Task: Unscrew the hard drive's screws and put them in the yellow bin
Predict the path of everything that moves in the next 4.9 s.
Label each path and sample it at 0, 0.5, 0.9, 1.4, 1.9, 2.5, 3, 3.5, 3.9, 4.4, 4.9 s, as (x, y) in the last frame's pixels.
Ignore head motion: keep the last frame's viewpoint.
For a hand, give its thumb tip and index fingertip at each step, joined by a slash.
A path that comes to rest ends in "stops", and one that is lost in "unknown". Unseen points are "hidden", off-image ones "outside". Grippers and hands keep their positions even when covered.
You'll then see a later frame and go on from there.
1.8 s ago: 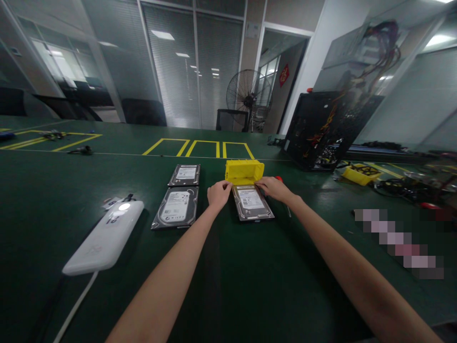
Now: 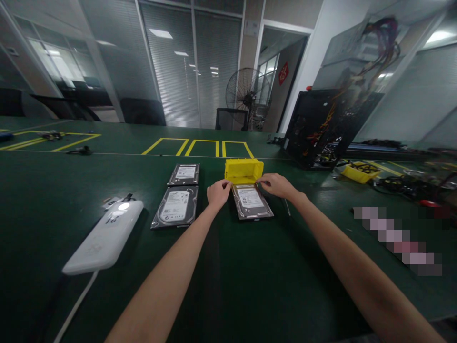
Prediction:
red and black screwdriver: (287, 205) (287, 205) (287, 205) (287, 205) (287, 205) (287, 205) (287, 205) (287, 205) (287, 205) (282, 190) (282, 137)
right hand: (263, 184)/(256, 184) (264, 184)/(256, 184) (263, 184)/(255, 183) (264, 184)/(256, 183) (264, 184)/(255, 182) (264, 183)/(256, 183) (264, 184)/(256, 183) (265, 183)/(257, 183) (266, 179)/(261, 175) (274, 185)/(278, 183) (276, 135)/(282, 130)

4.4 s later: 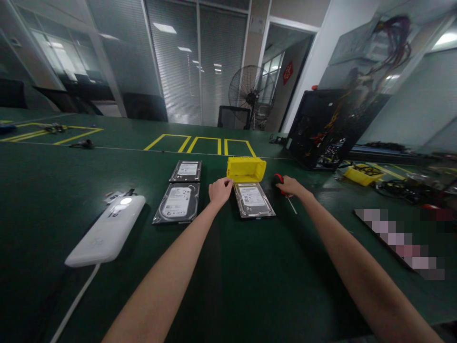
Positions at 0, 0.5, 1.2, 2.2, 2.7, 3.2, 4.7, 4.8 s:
red and black screwdriver: (284, 190) (288, 136) (273, 144) (273, 147) (273, 147) (285, 144) (321, 205) (321, 205)
right hand: (276, 185)/(280, 183) (281, 134)/(287, 129) (265, 144)/(272, 138) (266, 145)/(274, 140) (266, 145)/(273, 139) (279, 140)/(288, 134) (309, 196)/(326, 202) unknown

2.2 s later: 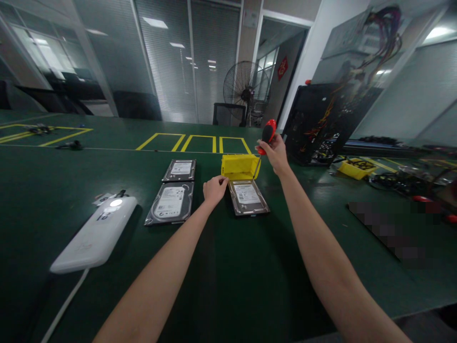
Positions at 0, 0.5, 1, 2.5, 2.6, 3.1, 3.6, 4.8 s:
red and black screwdriver: (265, 143) (265, 143) (277, 139) (314, 200) stops
right hand: (259, 142)/(267, 136) (259, 142)/(266, 135) (272, 135)/(281, 129) (304, 191)/(320, 197) unknown

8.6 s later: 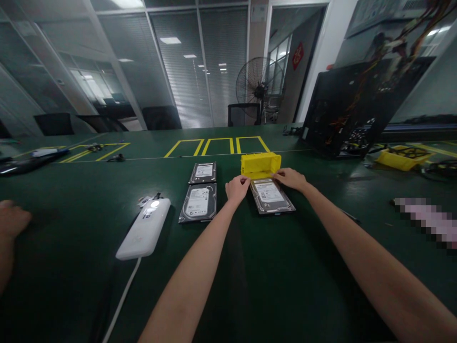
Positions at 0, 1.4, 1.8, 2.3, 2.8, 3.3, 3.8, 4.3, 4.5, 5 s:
red and black screwdriver: (348, 214) (348, 214) (348, 214) (348, 214) (314, 193) (315, 132) (298, 140) (294, 144) stops
right hand: (272, 174)/(274, 177) (274, 173)/(275, 177) (274, 174)/(275, 177) (277, 171)/(276, 176) (304, 193)/(305, 189) (313, 127)/(317, 121) (294, 136)/(298, 128) (291, 140)/(294, 133) stops

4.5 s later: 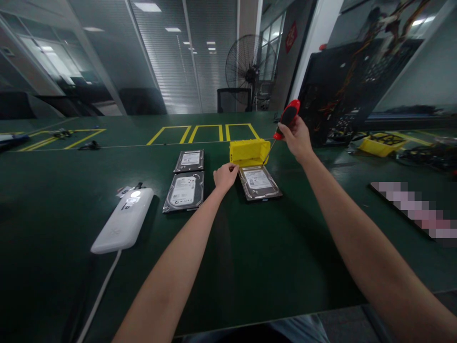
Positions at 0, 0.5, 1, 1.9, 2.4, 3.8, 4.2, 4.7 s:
red and black screwdriver: (282, 129) (280, 129) (280, 126) (288, 167) (273, 158) stops
left hand: (238, 166)/(238, 169) (238, 166)/(238, 169) (238, 166)/(238, 168) (244, 171)/(234, 165) (259, 220)/(245, 184) (248, 203)/(245, 183) (253, 201)/(242, 184) (253, 205)/(245, 194)
right hand: (279, 126)/(283, 118) (276, 126)/(280, 119) (276, 124)/(280, 115) (281, 163)/(278, 157) (267, 167)/(258, 164) (266, 167)/(257, 165) (266, 166)/(260, 166) (266, 165)/(262, 165)

